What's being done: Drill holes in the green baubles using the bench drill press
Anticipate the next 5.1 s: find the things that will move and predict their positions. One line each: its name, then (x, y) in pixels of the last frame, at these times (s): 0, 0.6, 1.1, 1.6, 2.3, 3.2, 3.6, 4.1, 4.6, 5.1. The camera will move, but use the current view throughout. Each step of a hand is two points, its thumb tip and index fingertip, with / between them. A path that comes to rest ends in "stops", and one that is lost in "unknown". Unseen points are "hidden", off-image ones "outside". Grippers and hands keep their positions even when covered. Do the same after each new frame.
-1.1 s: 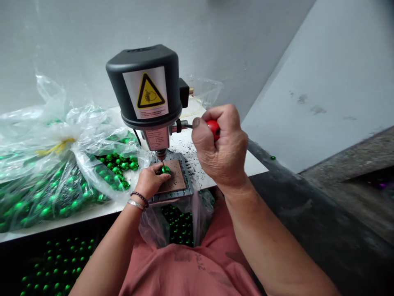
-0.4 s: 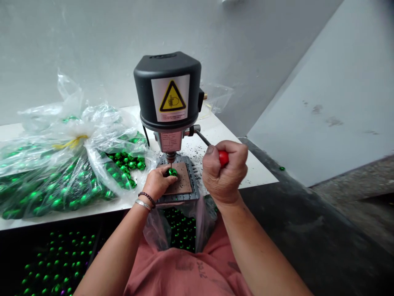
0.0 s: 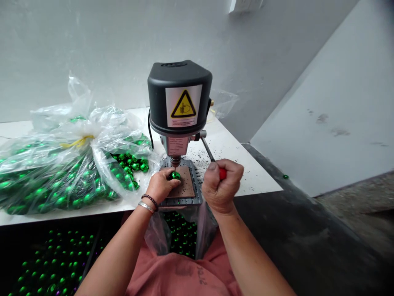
drill press feed lever with red knob: (222, 173) (239, 123) (240, 128) (240, 130) (240, 133) (234, 156) (231, 162) (235, 155) (242, 117) (242, 122)
shiny green bauble: (175, 176) (176, 221) hidden hidden hidden hidden hidden hidden hidden hidden
shiny green bauble: hidden hidden hidden (146, 170) (171, 176) (176, 175) (176, 175) (176, 177) (175, 216) hidden
shiny green bauble: hidden hidden hidden (141, 183) (163, 178) hidden hidden hidden hidden (161, 180)
left hand: (179, 180)/(178, 172) (167, 190)/(166, 179) (139, 178)/(140, 174) (150, 171)/(147, 164) (172, 181)/(171, 172) (178, 181)/(179, 173) (178, 181)/(179, 177) (177, 182)/(179, 176) (174, 190)/(174, 186) (166, 182)/(166, 173)
right hand: (211, 164)/(216, 162) (224, 115)/(225, 123) (224, 119)/(225, 126) (225, 122)/(225, 130) (227, 124)/(224, 128) (220, 147)/(223, 150) (217, 154)/(220, 155) (220, 146)/(221, 148) (226, 107)/(226, 119) (226, 112)/(227, 123)

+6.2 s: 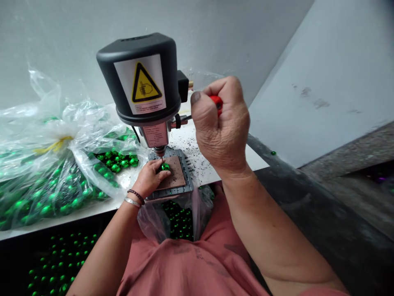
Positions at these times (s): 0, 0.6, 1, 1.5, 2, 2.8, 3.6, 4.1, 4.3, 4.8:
drill press feed lever with red knob: (216, 103) (212, 140) (211, 147) (204, 159) (215, 92) (216, 96) (215, 97) (214, 103) stops
shiny green bauble: (165, 168) (166, 169) (166, 169) (165, 169) (162, 177) (166, 212) hidden hidden hidden hidden
shiny green bauble: hidden hidden hidden hidden hidden hidden hidden (137, 166) (137, 166) (151, 169)
left hand: (169, 172)/(166, 160) (169, 172)/(166, 163) (169, 173)/(166, 163) (169, 173)/(166, 163) (164, 184)/(162, 171) (169, 225)/(170, 198) (137, 166)/(136, 156) (137, 162)/(138, 159) (142, 164)/(142, 164) (154, 173)/(152, 163)
right hand: (199, 94)/(203, 106) (197, 130)/(201, 134) (196, 140)/(200, 141) (195, 150)/(198, 150) (192, 78)/(199, 94) (194, 87)/(199, 99) (193, 90)/(199, 101) (194, 94)/(199, 105) stops

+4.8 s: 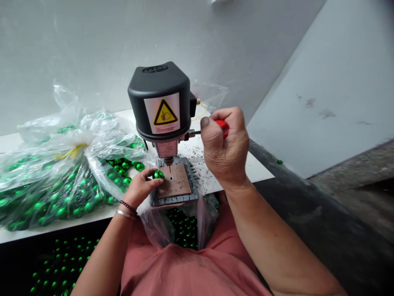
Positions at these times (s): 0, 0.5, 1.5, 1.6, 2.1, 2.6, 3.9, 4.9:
drill press feed lever with red knob: (222, 127) (222, 128) (218, 160) (218, 161) (213, 170) (222, 129) (223, 131) (218, 161)
shiny green bauble: (159, 176) (170, 176) (172, 176) (172, 176) (171, 176) (171, 192) hidden hidden
left hand: (163, 180)/(160, 171) (172, 180)/(170, 169) (174, 181)/(173, 177) (174, 181)/(173, 178) (175, 181)/(174, 176) (175, 199)/(175, 190) (174, 180)/(170, 170) (175, 180)/(174, 170)
right hand: (205, 120)/(209, 125) (206, 122)/(209, 125) (204, 154)/(209, 154) (204, 156)/(208, 155) (202, 165)/(205, 162) (206, 121)/(211, 128) (206, 124)/(211, 130) (204, 156)/(208, 155)

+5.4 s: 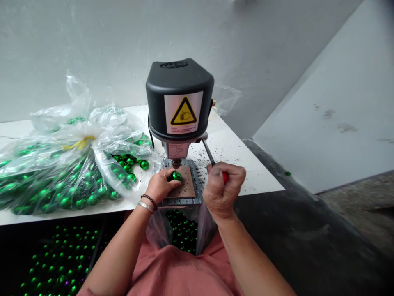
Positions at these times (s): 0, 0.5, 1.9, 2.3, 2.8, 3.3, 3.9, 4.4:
drill press feed lever with red knob: (224, 176) (245, 129) (244, 135) (243, 137) (241, 94) (232, 84) (233, 84) (235, 161)
shiny green bauble: (176, 177) (172, 187) hidden hidden hidden hidden hidden hidden
shiny green bauble: hidden hidden (145, 166) (155, 173) (165, 175) (171, 174) (176, 175) (176, 175)
shiny green bauble: hidden hidden (142, 178) (152, 186) (157, 190) hidden hidden hidden
left hand: (179, 181)/(179, 171) (174, 193)/(173, 179) (144, 164)/(144, 158) (157, 173)/(158, 173) (166, 176)/(165, 175) (174, 177)/(172, 171) (179, 179)/(178, 174) (180, 180)/(177, 176)
right hand: (214, 169)/(217, 167) (225, 117)/(227, 128) (225, 125)/(227, 133) (225, 126)/(227, 134) (224, 81)/(229, 104) (220, 70)/(226, 92) (220, 70)/(227, 93) (220, 152)/(225, 156)

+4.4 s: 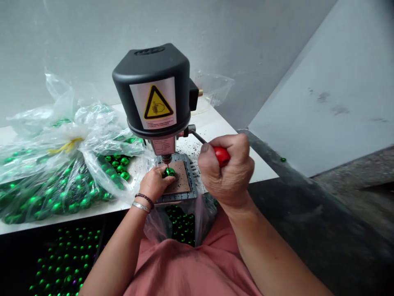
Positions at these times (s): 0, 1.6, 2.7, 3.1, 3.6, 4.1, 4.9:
drill press feed lever with red knob: (221, 155) (225, 102) (225, 106) (226, 103) (225, 100) (225, 100) (225, 117)
shiny green bauble: hidden (155, 191) (163, 175) (168, 172) (165, 174) (166, 171) (169, 173)
left hand: (174, 177)/(171, 173) (153, 172)/(162, 181) (170, 178)/(164, 169) (174, 177)/(169, 167) (170, 177)/(168, 169) (172, 174)/(168, 167) (174, 177)/(174, 172)
right hand: (205, 147)/(211, 151) (205, 92)/(209, 106) (205, 95)/(211, 109) (204, 92)/(211, 107) (202, 91)/(213, 106) (204, 90)/(212, 104) (205, 109)/(213, 120)

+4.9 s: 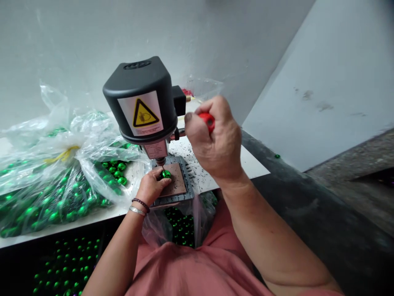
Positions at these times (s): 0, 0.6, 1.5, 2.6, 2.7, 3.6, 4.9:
drill press feed lever with red knob: (207, 122) (206, 160) (208, 120) (204, 117) (203, 118) (209, 125) (208, 127)
left hand: (170, 179)/(170, 174) (170, 179)/(170, 173) (167, 181)/(166, 173) (122, 177)/(111, 173) (126, 174)/(114, 171) (141, 178)/(136, 170) unknown
right hand: (189, 115)/(198, 124) (194, 155)/(196, 156) (191, 119)/(195, 126) (186, 109)/(193, 116) (186, 110)/(193, 117) (190, 118)/(196, 123) (190, 120)/(195, 126)

